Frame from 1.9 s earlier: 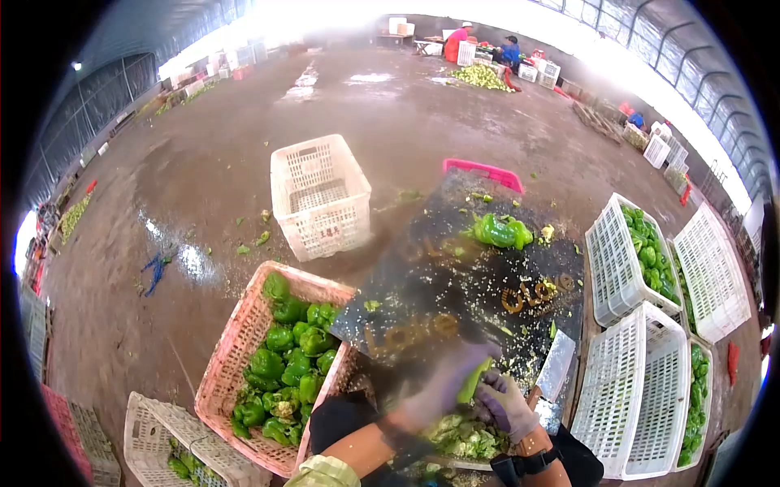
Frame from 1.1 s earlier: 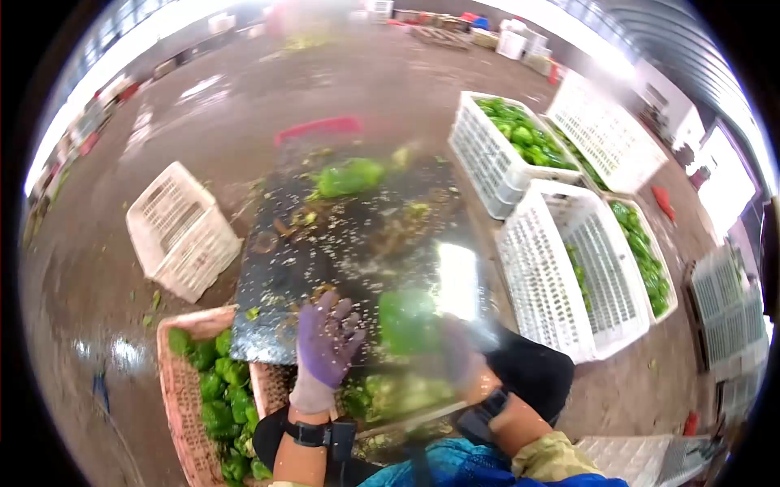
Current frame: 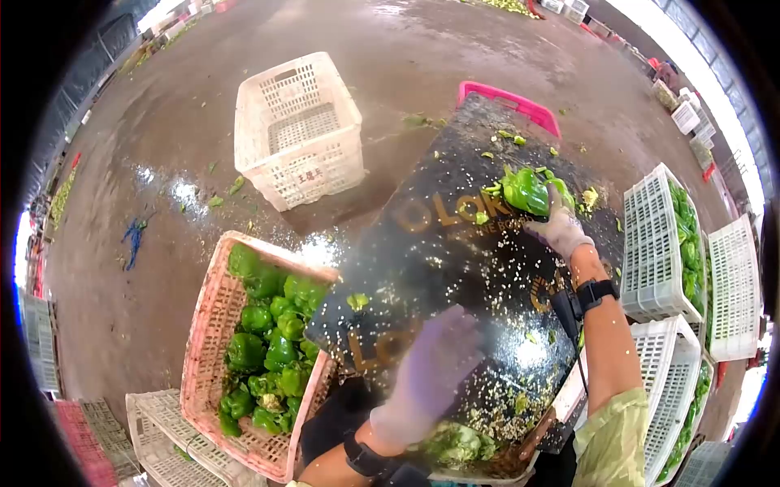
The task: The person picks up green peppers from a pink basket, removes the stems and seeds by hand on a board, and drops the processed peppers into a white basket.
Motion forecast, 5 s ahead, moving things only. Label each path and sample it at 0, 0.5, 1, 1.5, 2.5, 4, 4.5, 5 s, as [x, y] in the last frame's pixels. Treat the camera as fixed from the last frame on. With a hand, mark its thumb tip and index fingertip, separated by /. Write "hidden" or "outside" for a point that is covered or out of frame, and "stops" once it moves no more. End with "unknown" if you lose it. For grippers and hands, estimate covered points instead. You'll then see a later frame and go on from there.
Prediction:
large split green pepper: [526, 191] [517, 246] [504, 316] stops
green pepper half: [561, 195] [561, 195] [552, 194] [514, 172] [534, 188] outside stops
left hand: [439, 321]/[458, 311] [442, 280]/[458, 278] [445, 299]/[457, 294] [434, 329]/[452, 317] [437, 317]/[445, 301] [490, 480]/[505, 448] [479, 453]/[490, 447] [488, 452]/[492, 422]
right hand: [528, 227]/[553, 184] [536, 259]/[536, 226] [558, 211]/[573, 187] [553, 230]/[562, 192] [539, 208]/[534, 177] [466, 482]/[475, 456] [465, 480]/[467, 453] outside/[466, 483]

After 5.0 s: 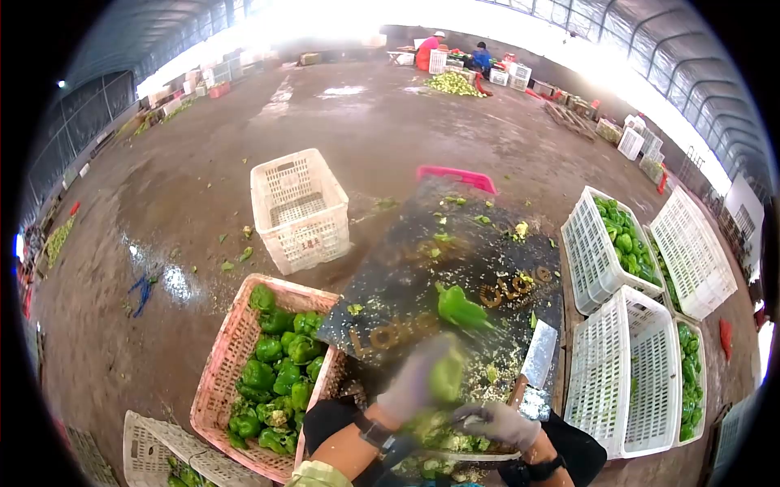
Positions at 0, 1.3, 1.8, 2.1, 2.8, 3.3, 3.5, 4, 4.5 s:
large split green pepper: [461, 308] [461, 308] [461, 308] [461, 308] [461, 308] [461, 308] [461, 308] [465, 309] [476, 364]
green pepper half: [446, 375] [456, 350] [465, 349] [448, 344] [477, 345] [663, 344] [635, 357] hidden hidden
left hand: [457, 361]/[456, 347] [470, 360]/[467, 339] [481, 364]/[471, 329] [446, 336]/[463, 324] [456, 338]/[467, 334] [436, 334]/[444, 333] [431, 335]/[438, 334] [420, 326]/[437, 332] [462, 348]/[471, 332]
right hand: [461, 425]/[454, 410] [458, 382]/[459, 365] [463, 375]/[460, 365] [476, 395]/[470, 386] [462, 394]/[474, 363] [641, 343]/[651, 338] [513, 332]/[527, 299] [470, 332]/[472, 319] [466, 393]/[473, 365]

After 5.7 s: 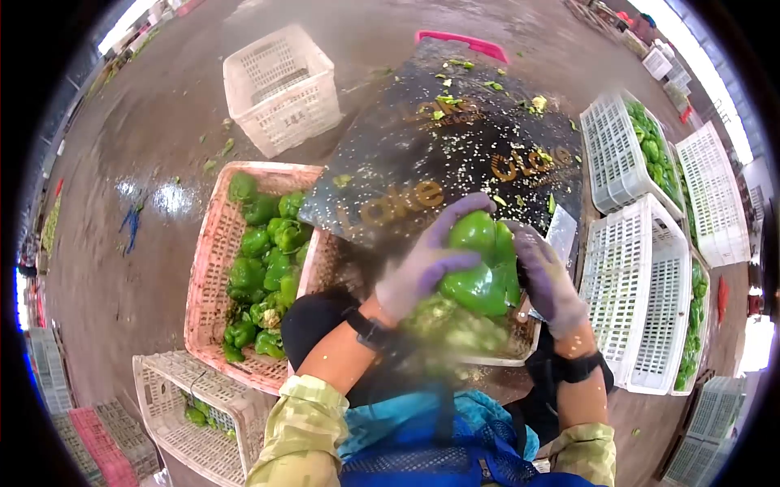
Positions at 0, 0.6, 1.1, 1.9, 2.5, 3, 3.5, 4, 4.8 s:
large split green pepper: [481, 264] [440, 268] [459, 249] [457, 271] [464, 268] [488, 304] [464, 254] [520, 251] hidden
left hand: [481, 259]/[485, 198] [441, 213]/[481, 205] [442, 217]/[468, 209] [483, 265]/[487, 214] [487, 268]/[482, 217] [501, 261]/[508, 249] [446, 226]/[443, 211] [403, 188]/[442, 189] [312, 165]/[347, 139]
right hand: [517, 238]/[506, 228] [508, 280]/[512, 245] [451, 292]/[465, 247] [470, 266]/[482, 232] [491, 237]/[479, 247] [512, 284]/[499, 276] [488, 335]/[500, 287] [547, 286]/[520, 250] [523, 257]/[517, 234]

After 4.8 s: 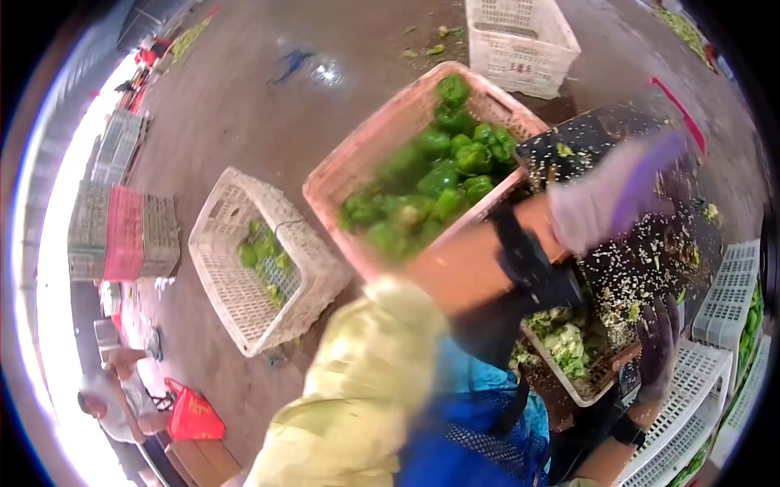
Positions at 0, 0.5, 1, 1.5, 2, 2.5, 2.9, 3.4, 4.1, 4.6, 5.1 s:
pale pepper scrap: hidden hidden hidden [623, 294] [646, 318] [616, 323] hidden hidden hidden hidden hidden
glossy green bell pepper: hidden [448, 204] [448, 204] [454, 189] [462, 169] [473, 141] [655, 328] [640, 334] [642, 331] [618, 312] [613, 263]
left hand: [672, 147]/[687, 151] [406, 217]/[408, 195] [404, 197]/[407, 180] [573, 149]/[579, 132] [463, 204]/[457, 188] [459, 115]/[484, 122] [656, 352]/[680, 308] [653, 351]/[660, 329] [651, 293]/[649, 322] [616, 310]/[633, 296] [613, 297]/[623, 285]
right hand: [668, 318]/[669, 298] [649, 321]/[650, 310] [646, 318]/[648, 306] [671, 343]/[678, 324] [659, 330]/[669, 323] [609, 332]/[618, 311] [676, 354]/[677, 305] [644, 360]/[656, 320] [643, 362]/[653, 332] [611, 364]/[615, 338] [647, 329]/[658, 314]

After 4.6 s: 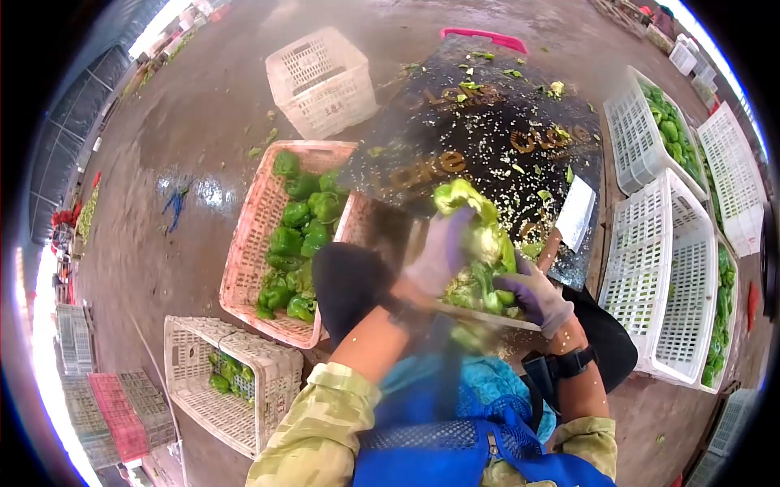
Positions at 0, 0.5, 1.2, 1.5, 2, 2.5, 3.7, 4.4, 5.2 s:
glossy green bell pepper: [478, 234] [454, 201] [509, 228] [513, 227] [547, 229] hidden hidden hidden hidden
green bell pepper with stem: hidden hidden hidden hidden hidden hidden [505, 270] [485, 251] [569, 239]
left hand: [471, 234]/[477, 211] [462, 226]/[467, 211] [504, 247]/[505, 237] [492, 249]/[497, 245] [493, 257]/[492, 219] [467, 220]/[478, 223] [490, 234]/[507, 222] [460, 203]/[483, 203] [453, 203]/[476, 203]
right hand: [496, 277]/[491, 255] [533, 223]/[541, 205] [510, 230]/[515, 205] [500, 257]/[496, 238] [567, 261]/[566, 257] [519, 227]/[526, 193] [516, 289]/[500, 254] [521, 257]/[518, 233] [576, 247]/[552, 230]

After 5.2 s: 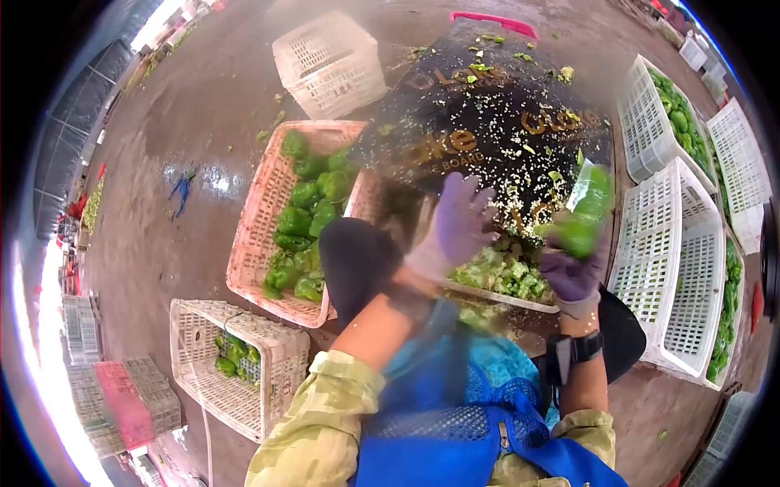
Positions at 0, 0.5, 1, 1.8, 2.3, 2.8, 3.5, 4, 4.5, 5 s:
light green bell pepper: hidden hidden hidden [295, 221] [454, 179] [505, 220] [521, 221] [508, 227] [516, 212] [485, 189]
left hand: [466, 176]/[488, 178] [251, 142]/[266, 133] [319, 240]/[318, 236] [288, 222]/[296, 220] [448, 163]/[468, 171] [507, 230]/[511, 208] [494, 237]/[490, 208] [492, 232]/[496, 219] [486, 211]/[489, 195] [485, 198]/[477, 184]
right hand: [589, 222]/[565, 206] [658, 210]/[642, 190] [536, 159]/[532, 149] [532, 172]/[531, 162] [474, 210]/[495, 142] [526, 230]/[525, 204] [529, 248]/[517, 230] [540, 220]/[542, 210] [511, 217]/[519, 201] [485, 231]/[484, 227]

